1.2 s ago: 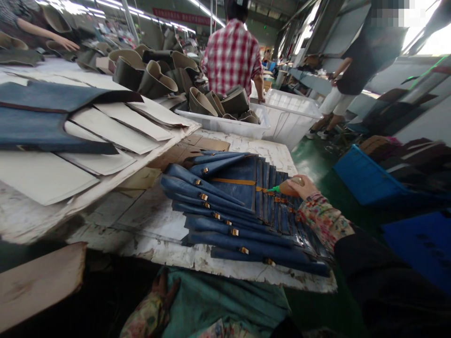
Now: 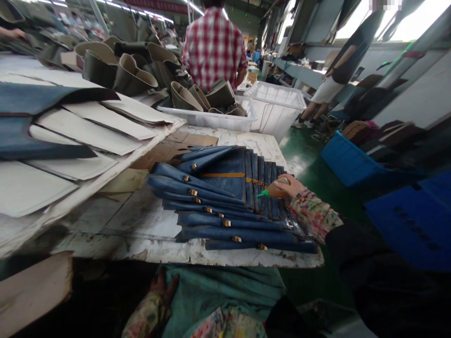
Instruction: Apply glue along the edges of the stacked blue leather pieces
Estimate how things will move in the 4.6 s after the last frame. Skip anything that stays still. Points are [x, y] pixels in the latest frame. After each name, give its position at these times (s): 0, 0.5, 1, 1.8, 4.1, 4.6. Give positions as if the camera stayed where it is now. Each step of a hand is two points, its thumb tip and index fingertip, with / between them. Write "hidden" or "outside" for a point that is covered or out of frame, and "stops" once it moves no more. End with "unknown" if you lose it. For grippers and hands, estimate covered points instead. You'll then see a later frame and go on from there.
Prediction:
glue bottle with green nozzle: [277, 190] [278, 201] [276, 190] [276, 182] [266, 151] [270, 163]
right hand: [274, 184]/[278, 181] [277, 193]/[278, 190] [275, 186]/[278, 180] [273, 181]/[276, 172] [264, 147]/[271, 143] [267, 158]/[272, 156]

